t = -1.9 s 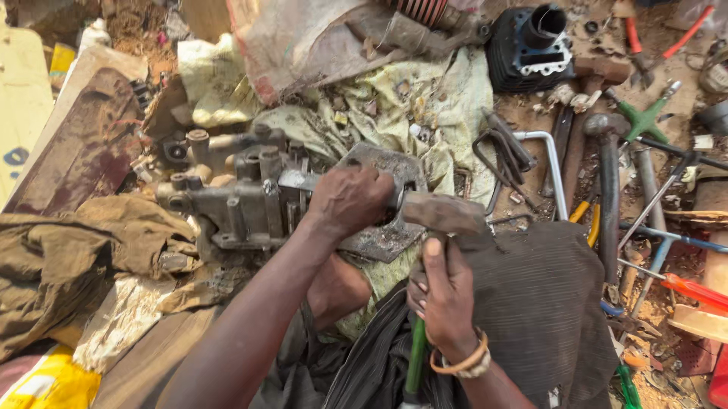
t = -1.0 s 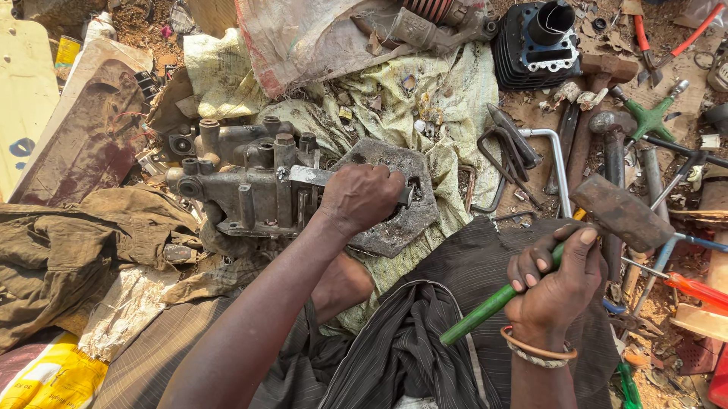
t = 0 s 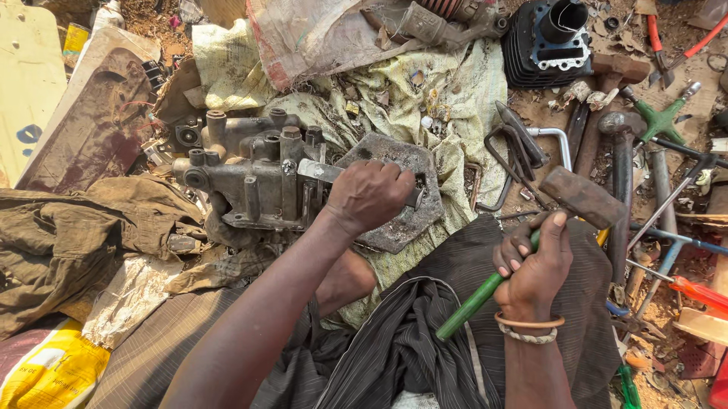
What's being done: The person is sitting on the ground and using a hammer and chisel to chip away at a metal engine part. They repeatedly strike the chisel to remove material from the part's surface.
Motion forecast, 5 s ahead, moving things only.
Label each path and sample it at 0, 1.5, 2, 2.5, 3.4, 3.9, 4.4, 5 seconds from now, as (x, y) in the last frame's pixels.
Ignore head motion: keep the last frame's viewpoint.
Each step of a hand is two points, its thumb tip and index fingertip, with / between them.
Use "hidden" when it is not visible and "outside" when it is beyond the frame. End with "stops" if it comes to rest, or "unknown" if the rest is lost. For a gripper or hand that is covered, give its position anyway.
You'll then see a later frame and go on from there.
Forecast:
green-handled hammer: (537, 239) (503, 228) (650, 260) (531, 232) (637, 275) (521, 237) (503, 231) (557, 229)
flat steel chisel: (357, 182) (352, 188) (356, 178) (363, 195) (355, 179) (360, 199) (357, 182) (354, 170)
left hand: (401, 175)/(390, 189) (400, 179)/(387, 193) (398, 166)/(386, 184) (404, 186)/(395, 198) (399, 165)/(388, 180) (401, 189)/(394, 198) (400, 176)/(393, 183) (400, 149)/(395, 149)
right hand: (567, 217)/(540, 228) (523, 208)/(501, 223) (686, 245)/(624, 254) (542, 221)/(519, 234) (649, 228)/(617, 236) (530, 219)/(513, 237) (512, 218)/(492, 234) (598, 216)/(552, 224)

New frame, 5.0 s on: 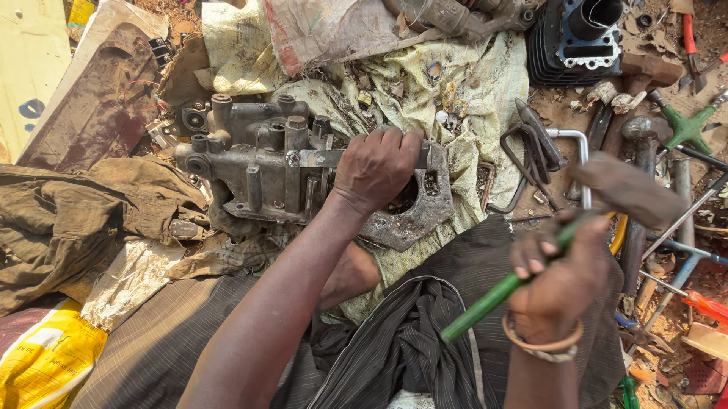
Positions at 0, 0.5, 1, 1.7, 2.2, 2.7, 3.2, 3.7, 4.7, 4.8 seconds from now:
green-handled hammer: (569, 233) (555, 238) (502, 236) (626, 337) (547, 306) (554, 328) (459, 278) (555, 339) (506, 297) (517, 311)
flat steel chisel: (363, 158) (336, 167) (368, 189) (365, 178) (378, 193) (369, 183) (365, 186) (374, 184) (356, 183) (365, 194)
left hand: (412, 139)/(406, 139) (387, 164)/(377, 171) (421, 190)/(408, 190) (418, 176)/(405, 181) (423, 194)/(411, 207) (419, 179)/(406, 190) (416, 183)/(400, 191) (421, 180)/(410, 196) (407, 189)/(396, 200) (412, 191)/(401, 202)
right hand: (614, 222)/(564, 226) (578, 230)/(538, 237) (519, 218)/(494, 234) (678, 279)/(623, 277) (564, 299)/(529, 306) (581, 312)/(544, 316) (502, 288)/(483, 296) (578, 319)/(542, 326) (508, 285)/(490, 302) (529, 290)/(508, 306)

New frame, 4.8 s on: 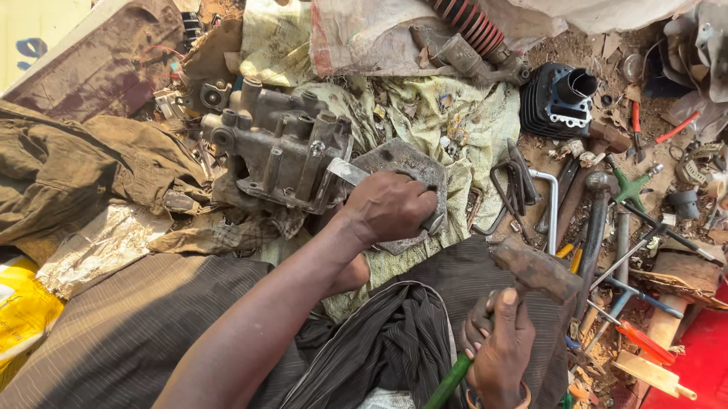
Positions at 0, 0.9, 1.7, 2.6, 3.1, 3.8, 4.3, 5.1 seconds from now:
green-handled hammer: (500, 314) (661, 352) (489, 316) (477, 301) (485, 290) (483, 284) (486, 287) (667, 220)
flat steel chisel: (381, 192) (386, 174) (383, 235) (365, 279) (236, 284) (305, 93) (318, 91) (325, 108)
left hand: (425, 197)/(412, 205) (433, 176)/(423, 181) (436, 248)/(421, 248) (398, 292)/(379, 275) (197, 237)/(218, 240) (327, 103)/(320, 76) (335, 105)/(329, 74) (345, 118)/(343, 92)
right hand: (513, 295)/(491, 310) (606, 323)/(574, 323) (502, 284)/(485, 300) (489, 268)/(476, 285) (492, 257)/(483, 271) (489, 257)/(481, 272) (491, 258)/(483, 273) (684, 163)/(629, 174)

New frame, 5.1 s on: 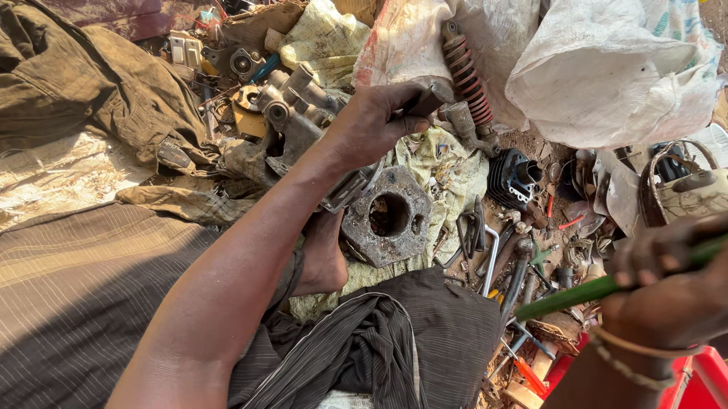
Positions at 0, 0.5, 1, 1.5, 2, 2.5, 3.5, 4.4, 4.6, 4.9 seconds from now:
green-handled hammer: (671, 267) (660, 184) (695, 167) (393, 316) (381, 328) (361, 326) (360, 312) stops
flat steel chisel: (415, 106) (417, 104) (381, 111) (340, 133) (157, 172) (206, 150) (255, 174) stops
grey metal engine part: (313, 131) (313, 131) (313, 131) (313, 131) (313, 131) (313, 131) (359, 126) (396, 130) (375, 127) (380, 128)
left hand: (434, 123)/(439, 100) (431, 125)/(435, 105) (396, 136)/(397, 113) (357, 140)/(344, 123) (198, 159)/(186, 169) (230, 146)/(221, 153) (263, 181)/(251, 178) (280, 184)/(249, 189) (286, 179)/(250, 188) (284, 173)/(253, 183)
right hand: (701, 237)/(654, 236) (680, 64)/(620, 113) (708, 152)/(649, 186) (402, 295)/(388, 310) (379, 302)/(373, 311) (346, 331)/(365, 314) (291, 42)/(312, 55) (369, 52)/(379, 50) (329, 21)/(336, 2) (392, 29)/(397, 44)

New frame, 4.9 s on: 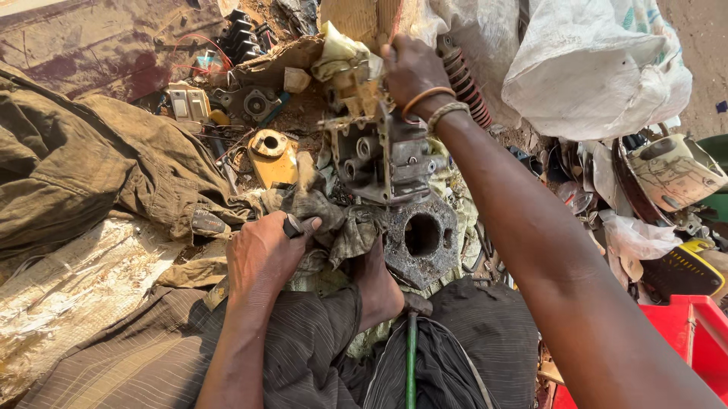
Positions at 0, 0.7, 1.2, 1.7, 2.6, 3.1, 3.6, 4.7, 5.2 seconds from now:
green-handled hammer: (413, 335) (413, 335) (413, 335) (419, 321) (607, 289) (583, 155) (608, 146) (625, 173) (556, 176)
flat steel chisel: (291, 227) (284, 215) (265, 208) (410, 146) (396, 98) (386, 51) (376, 61) (378, 76) (383, 85)
grey metal engine part: (381, 142) (403, 173) (383, 165) (413, 170) (391, 147) (391, 115) (384, 120) (382, 132) (385, 137)
left hand: (319, 219)/(286, 234) (316, 214)/(288, 227) (298, 201)/(272, 212) (422, 137)/(400, 139) (425, 90)/(389, 103) (396, 83)/(377, 76) (395, 87)/(365, 69) (392, 87)/(366, 72) (399, 86)/(369, 61)
right hand: (389, 48)/(392, 60) (475, 143)/(464, 149) (458, 177)/(455, 176) (396, 323)/(406, 311) (547, 301)/(539, 270) (541, 192)/(528, 179) (562, 178)/(537, 187) (574, 165)/(542, 164) (552, 187)/(519, 184)

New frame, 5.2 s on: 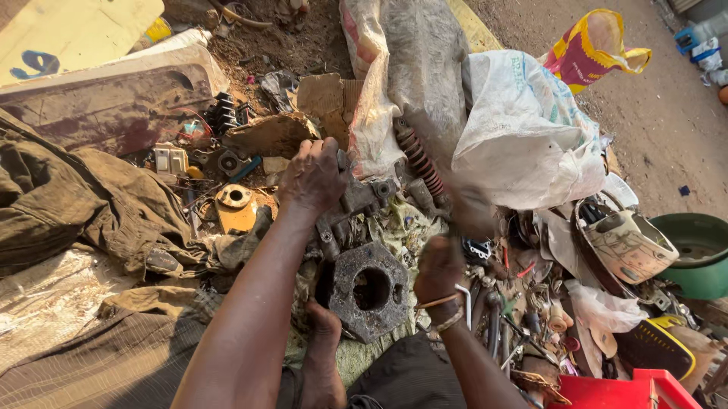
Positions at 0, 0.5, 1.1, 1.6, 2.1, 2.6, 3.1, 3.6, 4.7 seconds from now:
green-handled hammer: (458, 233) (405, 218) (458, 220) (503, 193) (517, 218) (413, 343) (351, 399) (355, 404) (355, 404)
flat steel chisel: (340, 161) (341, 157) (337, 165) (337, 160) (323, 150) (320, 161) (324, 188) (339, 183) (419, 283)
grey metal engine part: (347, 202) (346, 200) (345, 207) (343, 200) (333, 194) (327, 206) (351, 215) (365, 199) (361, 220)
left hand: (353, 162)/(329, 144) (350, 163)/(332, 147) (344, 157)/(329, 137) (347, 165)/(330, 156) (340, 157)/(321, 146) (333, 158)/(318, 152) (355, 183)/(353, 151) (341, 176)/(343, 158) (367, 188)/(348, 181)
right hand: (465, 243)/(447, 241) (434, 231)/(426, 244) (447, 234)/(439, 251) (485, 228)/(467, 244) (492, 245)/(473, 257) (416, 361)/(407, 387) (349, 398)/(356, 395) (353, 184)/(364, 173) (452, 299)/(458, 297)

